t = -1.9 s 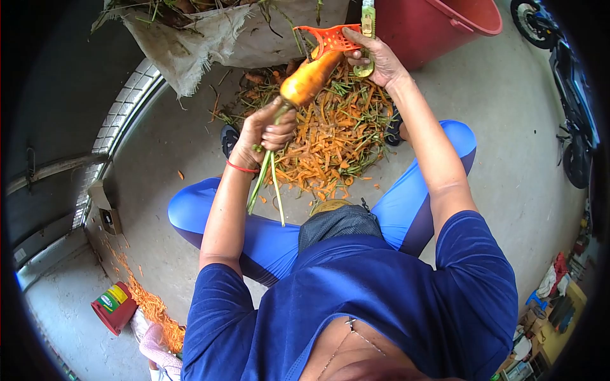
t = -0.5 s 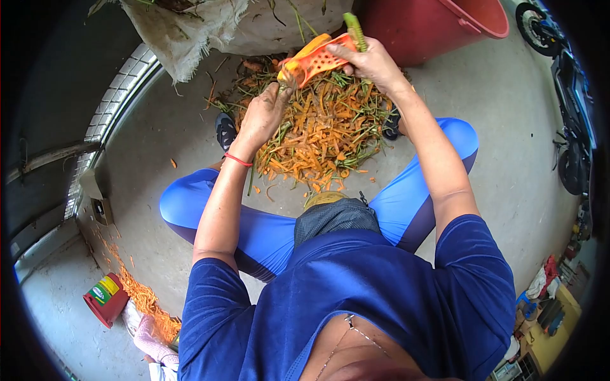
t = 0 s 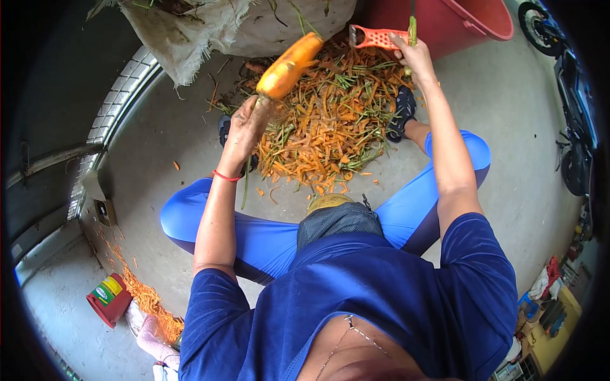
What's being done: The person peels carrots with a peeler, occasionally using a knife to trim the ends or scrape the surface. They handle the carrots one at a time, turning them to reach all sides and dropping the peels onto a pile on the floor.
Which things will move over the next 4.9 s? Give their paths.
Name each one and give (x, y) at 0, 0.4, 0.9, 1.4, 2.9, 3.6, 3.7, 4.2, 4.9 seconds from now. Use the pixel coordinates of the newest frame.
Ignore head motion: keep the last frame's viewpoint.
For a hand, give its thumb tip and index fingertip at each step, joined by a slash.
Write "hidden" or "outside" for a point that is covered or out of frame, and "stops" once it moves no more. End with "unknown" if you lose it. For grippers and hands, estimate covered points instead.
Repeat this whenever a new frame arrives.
forked carrot: (289, 67) (308, 75) (307, 64) (288, 64) (276, 72) (330, 61) (322, 62) (294, 61) (319, 76)
orange plastic peeler: (376, 38) (334, 60) (324, 72) (338, 55) (373, 61) (349, 69) (342, 72) (306, 87) (306, 87)
green-handled knife: (413, 29) (370, 32) (355, 37) (375, 30) (394, 46) (373, 24) (372, 18) (322, 44) hidden
left hand: (267, 100)/(269, 112) (281, 103)/(280, 116) (281, 108)/(272, 109) (263, 100)/(262, 106) (242, 106)/(247, 113) (311, 112)/(314, 108) (314, 114)/(308, 83) (307, 85)/(295, 66) (319, 97)/(308, 72)
right hand: (382, 36)/(387, 42) (346, 51)/(350, 58) (329, 60)/(333, 63) (348, 48)/(354, 55) (379, 54)/(382, 56) (348, 36)/(348, 43) (341, 41)/(339, 43) (332, 56)/(337, 45) (331, 88)/(328, 84)

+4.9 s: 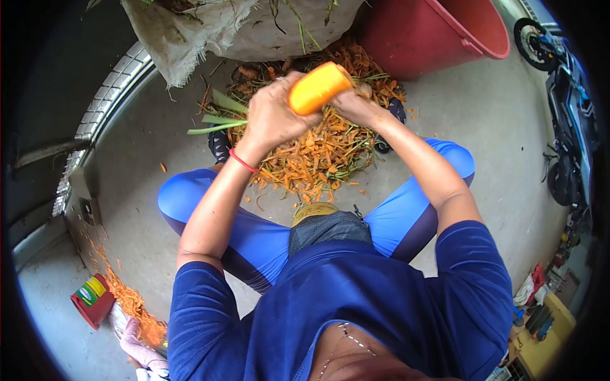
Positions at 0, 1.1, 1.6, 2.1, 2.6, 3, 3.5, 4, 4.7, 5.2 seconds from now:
forked carrot: (318, 89) (282, 62) (281, 72) (291, 71) (261, 74) (286, 89) (340, 127) (261, 76) (268, 80) (273, 84)
green-handled knife: hidden (311, 56) (324, 54) (326, 55) (320, 50) (313, 85) (312, 74) (310, 63) (299, 95) (308, 72)
left hand: (317, 110)/(308, 84) (289, 83)/(274, 64) (272, 78)/(269, 54) (280, 65)/(284, 24) (278, 58)/(272, 56) (303, 108)/(297, 86) (336, 148)/(347, 121) (237, 55)/(265, 54) (243, 55)/(269, 54) (247, 57)/(280, 59)
right hand: (326, 100)/(323, 95) (318, 68)/(328, 64) (329, 50)/(317, 77) (313, 78)/(304, 70) (322, 66)/(323, 76) (322, 94)/(326, 87) (326, 106)/(325, 102) (318, 75)/(315, 76) (311, 102)/(318, 89) (317, 81)/(324, 72)

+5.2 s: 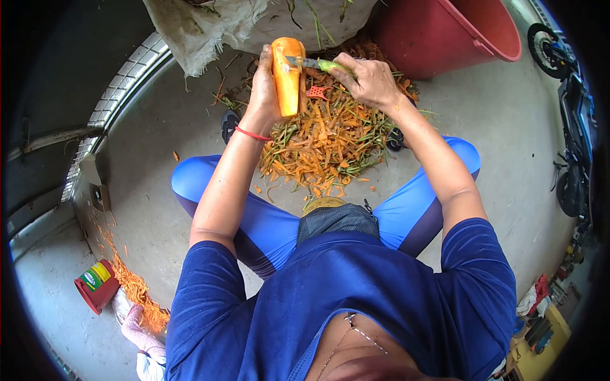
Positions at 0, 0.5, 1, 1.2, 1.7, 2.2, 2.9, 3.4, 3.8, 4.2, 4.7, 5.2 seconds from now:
forked carrot: (288, 75) (288, 76) (284, 74) (299, 78) (301, 77) (303, 76) (298, 79) (299, 80) (275, 67) (295, 74) (297, 78) (278, 70)
green-handled knife: (322, 65) (316, 74) (322, 68) (331, 54) (322, 55) (321, 57) (314, 66) (331, 40) (303, 94) (322, 56) (336, 52) (307, 94)
left hand: (264, 48)/(295, 52) (266, 51)/(292, 51) (245, 49)/(278, 39) (269, 46)/(299, 40) (309, 58)/(294, 46) (320, 80)/(298, 50) (322, 88)/(288, 56) (315, 70)/(299, 59) (253, 51)/(281, 47) (279, 54)/(302, 52) (283, 53)/(312, 56) (258, 52)/(286, 50)
right hand: (331, 73)/(338, 65) (324, 81)/(334, 73) (314, 80)/(321, 72) (320, 63)/(328, 55) (329, 64)/(340, 60) (329, 65)/(338, 56) (323, 73)/(333, 65) (339, 46)/(343, 45) (313, 101)/(324, 93) (332, 63)/(339, 59) (340, 56)/(350, 58) (316, 102)/(328, 91)

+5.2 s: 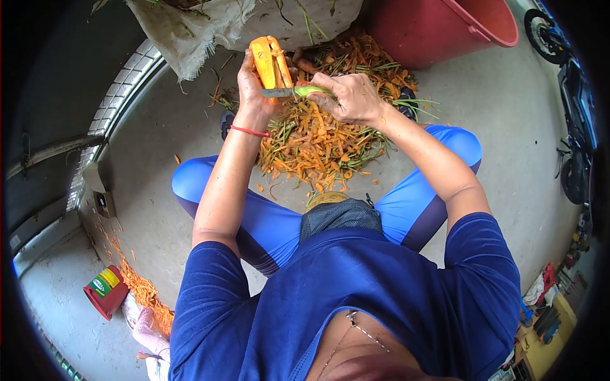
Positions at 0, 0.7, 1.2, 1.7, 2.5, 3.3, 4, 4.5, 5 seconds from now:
forked carrot: (270, 69) (298, 85) (277, 52) (298, 59) (336, 76) hidden hidden hidden hidden
orange plastic peeler: (314, 88) (314, 88) (314, 88) (314, 88) (314, 88) (314, 88) (314, 88) (337, 74) (363, 59)
green-handled knife: (299, 91) (321, 45) (327, 46) (348, 25) (367, 39) (445, 26) (415, 46) (418, 24) (389, 51)
left hand: (248, 52)/(276, 48) (279, 58)/(305, 59) (220, 51)/(260, 32) (289, 55)/(300, 49) (322, 61)/(334, 59) (306, 29)/(325, 18) (294, 95)/(289, 89) (312, 97)/(314, 83) (359, 60)/(361, 48)
right hand: (309, 99)/(320, 87) (324, 52)/(337, 50) (308, 77)/(308, 45) (345, 42)/(344, 33) (368, 46)/(351, 56) outside (410, 16)/(402, 10) (408, 28)/(395, 25) (373, 57)/(371, 56)

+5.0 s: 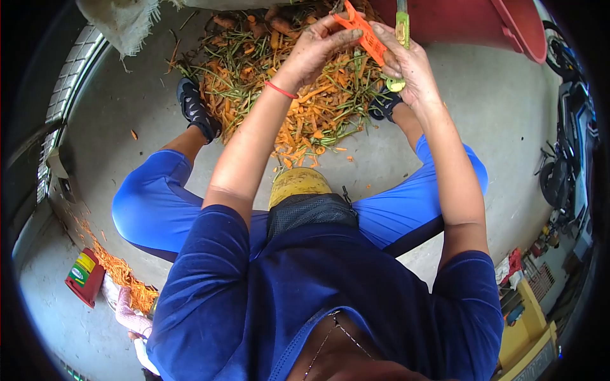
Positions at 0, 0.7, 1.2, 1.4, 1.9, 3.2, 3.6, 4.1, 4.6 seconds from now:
orange plastic peeler: (363, 33) (417, 10) (420, 16) (424, 11) (416, 3) (429, 5) (435, 4) outside (419, 19)
green-handled knife: (402, 29) (474, 25) (479, 30) (486, 30) (482, 20) (493, 26) (501, 29) (492, 29) (462, 56)
dirty tapered carrot: hidden hidden hidden hidden (305, 56) (277, 80) stops
left hand: (357, 35)/(361, 16) (316, 104)/(323, 85) (334, 73)/(305, 53) (335, 62)/(293, 53) (318, 63)/(289, 56) (326, 82)/(320, 61) (346, 48)/(351, 26) (322, 20)/(322, 10) (259, 95)/(261, 80)
right hand: (379, 33)/(374, 30) (446, 20)/(442, 18) (450, 26)/(447, 23) (455, 24)/(452, 21) (452, 14)/(446, 13) (462, 18)/(460, 14) (472, 20)/(468, 16) (462, 13)/(457, 7) (451, 7)/(442, 4)

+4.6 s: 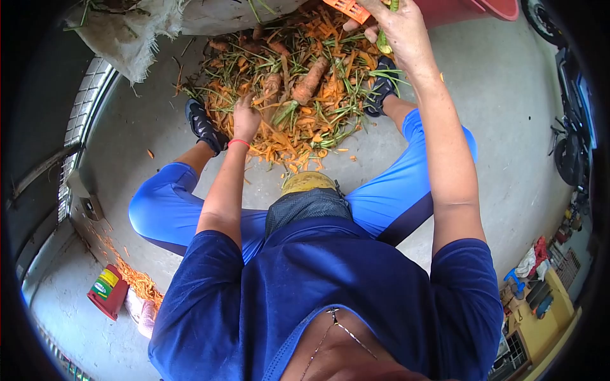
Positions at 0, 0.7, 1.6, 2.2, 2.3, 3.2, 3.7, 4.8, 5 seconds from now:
orange plastic peeler: (347, 8) outside (262, 36) (255, 34) (263, 21) outside (257, 45) (294, 17) outside
green-handled knife: (388, 24) (399, 8) outside outside outside outside (295, 3) outside outside
long thick carrot with a green stem: (309, 81) (305, 64) (206, 67) (203, 61) (199, 59) (207, 54) (212, 63) (213, 66) (210, 51)
left hand: (254, 106)/(254, 93) (302, 88)/(288, 88) (230, 77)/(223, 69) (225, 77)/(220, 71) (220, 78)/(213, 69) (207, 92)/(200, 83) (227, 84)/(221, 78) (228, 88)/(234, 84) (210, 90)/(216, 89)
right hand: outside outside (270, 26)/(276, 11) (272, 18)/(277, 14) (276, 8)/(286, 9) outside (269, 27)/(279, 24) outside/(329, 4) outside

